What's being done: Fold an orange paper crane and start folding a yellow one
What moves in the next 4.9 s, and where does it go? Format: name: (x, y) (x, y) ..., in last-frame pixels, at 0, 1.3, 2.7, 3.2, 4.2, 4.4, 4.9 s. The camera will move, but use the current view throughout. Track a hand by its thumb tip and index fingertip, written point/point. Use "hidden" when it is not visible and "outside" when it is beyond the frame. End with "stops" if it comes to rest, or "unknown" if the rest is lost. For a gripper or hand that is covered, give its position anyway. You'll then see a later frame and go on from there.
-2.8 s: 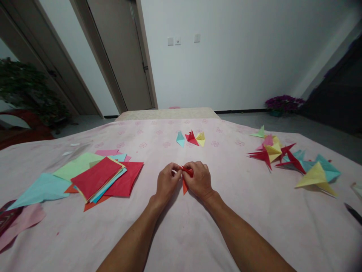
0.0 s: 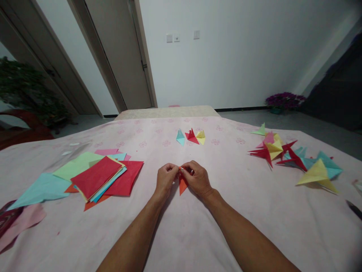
left hand: (179, 168)/(179, 172) (179, 170)/(179, 173) (181, 169)/(182, 169) (179, 170)/(181, 171) (183, 178)/(185, 173) stops
right hand: (183, 169)/(182, 170) (182, 170)/(180, 171) (185, 167)/(183, 169) (184, 168)/(183, 171) (183, 178)/(181, 168) (183, 178)/(181, 165) (185, 173)/(183, 168)

